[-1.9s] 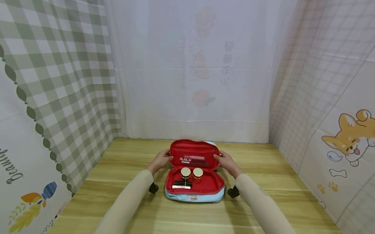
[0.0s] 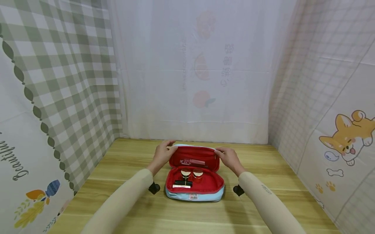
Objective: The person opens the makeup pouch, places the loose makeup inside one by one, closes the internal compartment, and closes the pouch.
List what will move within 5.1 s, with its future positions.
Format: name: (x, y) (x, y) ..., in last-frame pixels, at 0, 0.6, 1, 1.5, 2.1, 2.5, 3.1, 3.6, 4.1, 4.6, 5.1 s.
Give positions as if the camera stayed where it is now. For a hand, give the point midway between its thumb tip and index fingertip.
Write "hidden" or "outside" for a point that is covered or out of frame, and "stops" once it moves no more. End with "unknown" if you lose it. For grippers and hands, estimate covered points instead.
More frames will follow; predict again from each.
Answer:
left hand: (180, 145) (200, 153) (211, 158) (215, 158) (217, 157) (217, 156) (217, 157) (216, 155) (211, 156) (204, 155) (196, 154)

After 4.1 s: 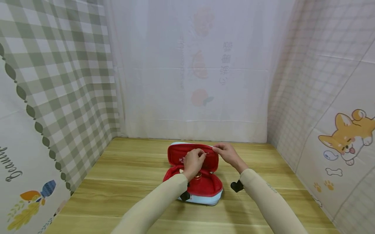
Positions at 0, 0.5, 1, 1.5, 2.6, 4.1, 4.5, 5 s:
left hand: (210, 155) (203, 155) (195, 154) (185, 153) (172, 153) (174, 152) (172, 152) (171, 159)
right hand: (216, 149) (217, 150) (217, 150) (218, 150) (218, 151) (219, 158) (218, 157) (220, 163)

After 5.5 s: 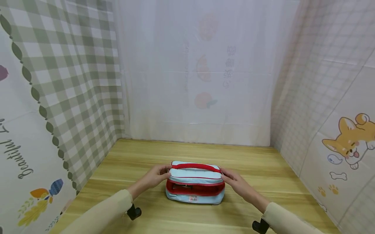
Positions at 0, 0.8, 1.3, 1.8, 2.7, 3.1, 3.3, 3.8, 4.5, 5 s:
left hand: (175, 172) (176, 183) (193, 178) (197, 179) stops
right hand: (224, 173) (222, 189) (222, 189) (222, 185) (226, 167) (221, 172) (220, 173) (219, 174) (222, 172) (225, 172)

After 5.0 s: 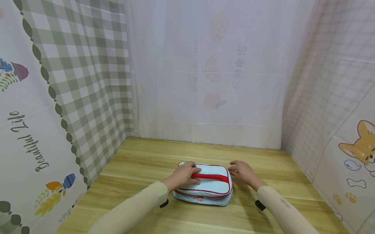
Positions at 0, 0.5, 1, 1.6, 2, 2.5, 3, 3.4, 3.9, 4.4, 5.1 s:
left hand: (205, 178) (204, 178) (205, 178) (205, 178) (205, 178) (204, 177) (198, 174) (195, 177) (195, 179) (203, 163) (204, 167)
right hand: (233, 173) (239, 178) (242, 186) (240, 198) (231, 208) (229, 201) (227, 180) (224, 170) (222, 167) stops

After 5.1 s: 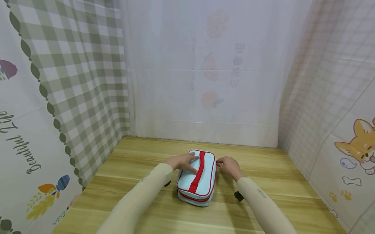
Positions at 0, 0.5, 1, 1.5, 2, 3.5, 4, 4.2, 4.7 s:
right hand: (220, 165) (223, 168) (224, 177) (221, 192) (220, 201) (225, 170) stops

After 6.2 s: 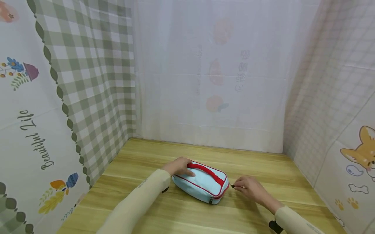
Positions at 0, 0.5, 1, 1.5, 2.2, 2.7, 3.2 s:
left hand: (198, 172) (197, 172) (196, 173) (196, 173) (196, 168) (188, 162) (189, 158)
right hand: (238, 189) (235, 198) (226, 207) (217, 207) (226, 200) (226, 182) (220, 185)

